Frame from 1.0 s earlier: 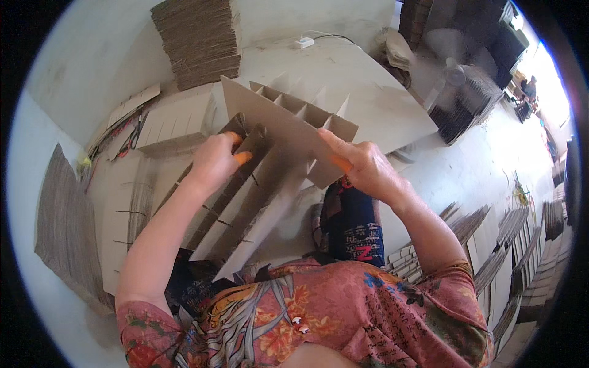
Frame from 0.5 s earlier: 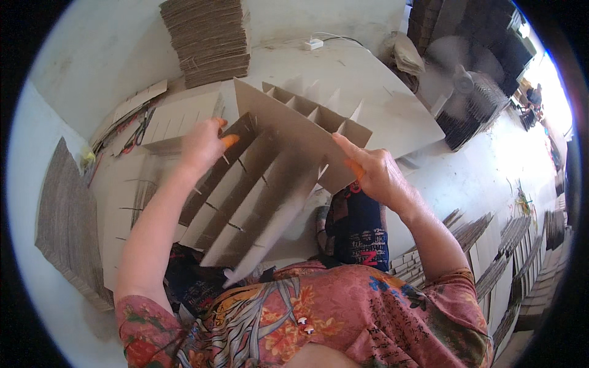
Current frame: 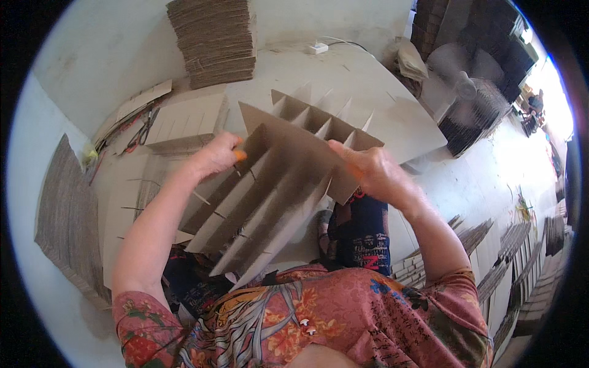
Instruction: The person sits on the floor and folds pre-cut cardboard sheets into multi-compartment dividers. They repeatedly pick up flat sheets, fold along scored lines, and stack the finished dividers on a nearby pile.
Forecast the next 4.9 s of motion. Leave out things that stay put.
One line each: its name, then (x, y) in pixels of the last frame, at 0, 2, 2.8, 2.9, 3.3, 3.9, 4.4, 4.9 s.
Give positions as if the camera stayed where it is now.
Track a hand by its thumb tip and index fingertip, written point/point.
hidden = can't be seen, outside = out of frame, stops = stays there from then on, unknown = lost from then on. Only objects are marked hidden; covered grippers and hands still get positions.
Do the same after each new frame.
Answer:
cardboard grid divider: (281, 175) (254, 174) (254, 174) (277, 162) (281, 163) (291, 169) (295, 150) (296, 133)
short slotted cardboard sheet: (186, 118) (287, 98) (281, 131) (281, 129) (288, 136) (294, 139) (297, 145) (303, 128)
left hand: (245, 155)/(240, 155) (216, 101)/(213, 93) (248, 174)/(243, 157) (259, 186)/(255, 168) (265, 189)/(272, 174) (267, 189)/(274, 174) (198, 148)/(195, 135) (207, 141)/(204, 131)
right hand: (350, 168)/(332, 141) (343, 123)/(339, 115) (340, 143)/(334, 125) (339, 142)/(331, 124) (355, 149)/(340, 130) (357, 159)/(343, 138) (352, 156)/(342, 143) (351, 138)/(346, 127)

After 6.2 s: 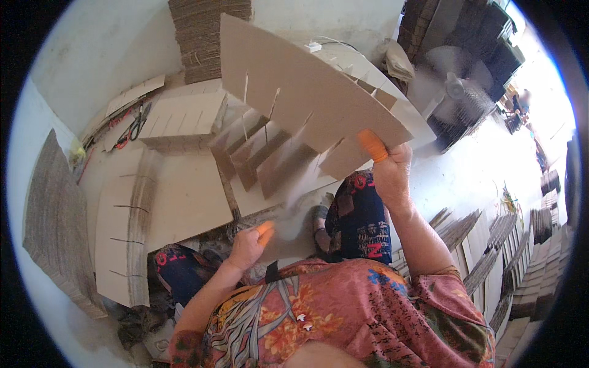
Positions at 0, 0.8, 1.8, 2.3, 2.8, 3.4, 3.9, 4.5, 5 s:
cardboard grid divider: (285, 156) (285, 156) (315, 128) (352, 130) (516, 182) (470, 264) (451, 252) stops
short slotted cardboard sheet: (304, 97) (294, 124) (294, 150) hidden hidden hidden hidden hidden hidden
left hand: (273, 233)/(272, 224) (271, 232)/(270, 225) (245, 206)/(244, 193) (328, 214)/(329, 188) (271, 234)/(272, 229) (258, 239)/(258, 238) (283, 248)/(279, 243) (214, 171)/(209, 156) (210, 123)/(208, 118)
right hand: (357, 140)/(356, 132) (342, 152)/(341, 147) (383, 128)/(390, 119) (325, 166)/(327, 147) (460, 204)/(472, 184) (429, 261)/(439, 257) (428, 248)/(443, 238) (347, 208)/(347, 196) (345, 208)/(345, 201)

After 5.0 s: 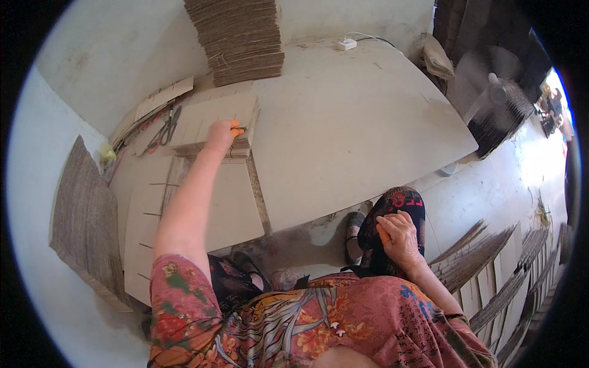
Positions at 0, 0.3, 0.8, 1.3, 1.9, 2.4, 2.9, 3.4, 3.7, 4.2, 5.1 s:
short slotted cardboard sheet: (214, 120) (215, 121) (324, 185) (323, 189) (289, 168) (290, 193) (283, 189) (263, 170) (284, 190) (278, 190) hidden
long slotted cardboard strip: (147, 221) (147, 221) (147, 221) (145, 222) (271, 273) (268, 276) (266, 284) (262, 295) (280, 284) (291, 279) hidden
long slotted cardboard strip: hidden hidden hidden hidden (145, 235) (145, 235) (145, 221) (209, 277) (262, 294) (257, 312) hidden
long slotted cardboard strip: hidden hidden hidden hidden hidden hidden hidden (143, 261) (143, 261) (177, 233) (217, 313)
left hand: (241, 129)/(239, 123) (243, 140)/(244, 128) (191, 201)/(170, 190) (165, 197)/(157, 204) (300, 223)/(297, 217) (230, 194)/(221, 184) (165, 197)/(159, 200) (241, 194)/(241, 193) (280, 205)/(283, 202) (193, 188)/(191, 185) (203, 188)/(190, 177)
right hand: (380, 227)/(381, 219) (368, 222)/(367, 210) (371, 212)/(366, 205) (368, 218)/(362, 214) (349, 195)/(344, 191) (334, 203)/(338, 179) (320, 189)/(314, 182) (337, 199)/(324, 185) (331, 201)/(320, 179) (330, 205)/(329, 197) (332, 183)/(333, 178)

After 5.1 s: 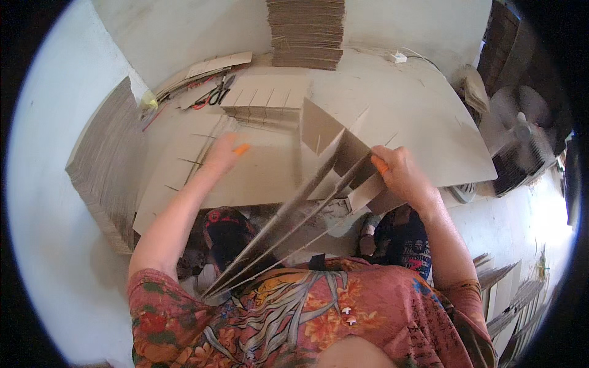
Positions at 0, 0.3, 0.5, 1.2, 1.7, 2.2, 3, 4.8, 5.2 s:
long slotted cardboard strip: (290, 207) (272, 201) (268, 204) (339, 201) hidden hidden hidden hidden hidden
long slotted cardboard strip: (175, 170) (179, 167) (179, 167) (240, 185) (272, 197) hidden hidden hidden hidden
partly assembled cardboard divider: (318, 193) (311, 193) (311, 193) (312, 204) (312, 198) (335, 171) (368, 136) (406, 134) (406, 134)
short slotted cardboard sheet: (267, 92) (267, 92) (267, 92) (267, 92) (267, 92) (267, 92) (267, 93) (256, 135) (256, 136)
left hand: (245, 148)/(232, 137) (210, 155)/(195, 150) (202, 153)/(197, 156) (270, 139)/(265, 147) (307, 139)/(303, 147) (277, 121)/(271, 111) (282, 114)/(278, 111) (266, 177)/(266, 170) (264, 177)/(264, 169)
right hand: (371, 161)/(372, 158) (371, 165)/(372, 164) (371, 167)/(372, 164) (384, 173)/(384, 165) (380, 172)/(380, 171) (393, 131)/(391, 132) (411, 116)/(416, 101) unknown

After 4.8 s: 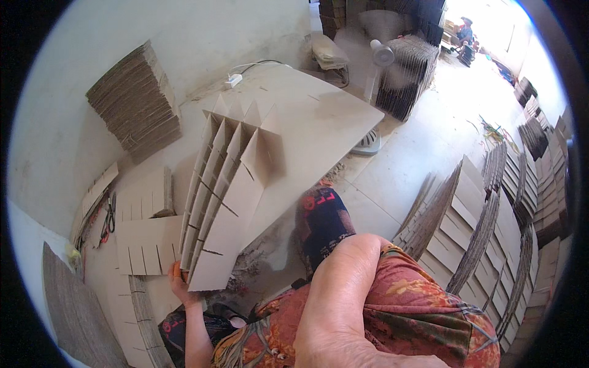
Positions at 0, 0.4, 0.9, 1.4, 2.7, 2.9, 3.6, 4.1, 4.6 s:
partly assembled cardboard divider: (224, 189) (224, 189) (224, 189) (224, 189) (224, 189) (224, 189) (224, 189) (224, 189) (209, 217)
short slotted cardboard sheet: (149, 246) (151, 245) (150, 245) (123, 246) (216, 125) (203, 130) (209, 137) (217, 164) (214, 164)
left hand: (183, 269)/(180, 263) (183, 269)/(179, 263) (179, 270)/(180, 263) (142, 283)/(133, 269) (166, 261)/(167, 257) (154, 279)/(154, 272) (150, 275)/(149, 268) (153, 264)/(147, 252) (238, 214)/(240, 205)

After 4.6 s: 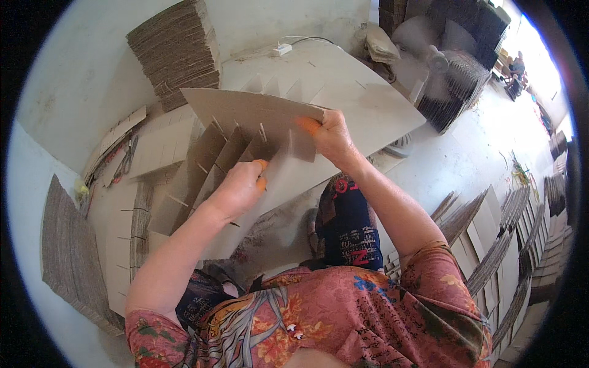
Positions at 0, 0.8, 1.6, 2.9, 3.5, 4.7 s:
partly assembled cardboard divider: (235, 175) (257, 177) (255, 191) (251, 176) (251, 173) (247, 179)
short slotted cardboard sheet: (256, 120) (275, 124) (279, 131) (272, 130) (273, 128) (264, 133)
left hand: (264, 179)/(268, 170) (269, 169)/(261, 152) (229, 146)/(219, 135) (226, 140)/(226, 142) (232, 135)/(234, 134) (233, 147)/(232, 139)
right hand: (296, 121)/(293, 118) (322, 143)/(319, 124) (328, 152)/(316, 127) (331, 149)/(319, 128) (335, 152)/(324, 129) (324, 150)/(309, 129)

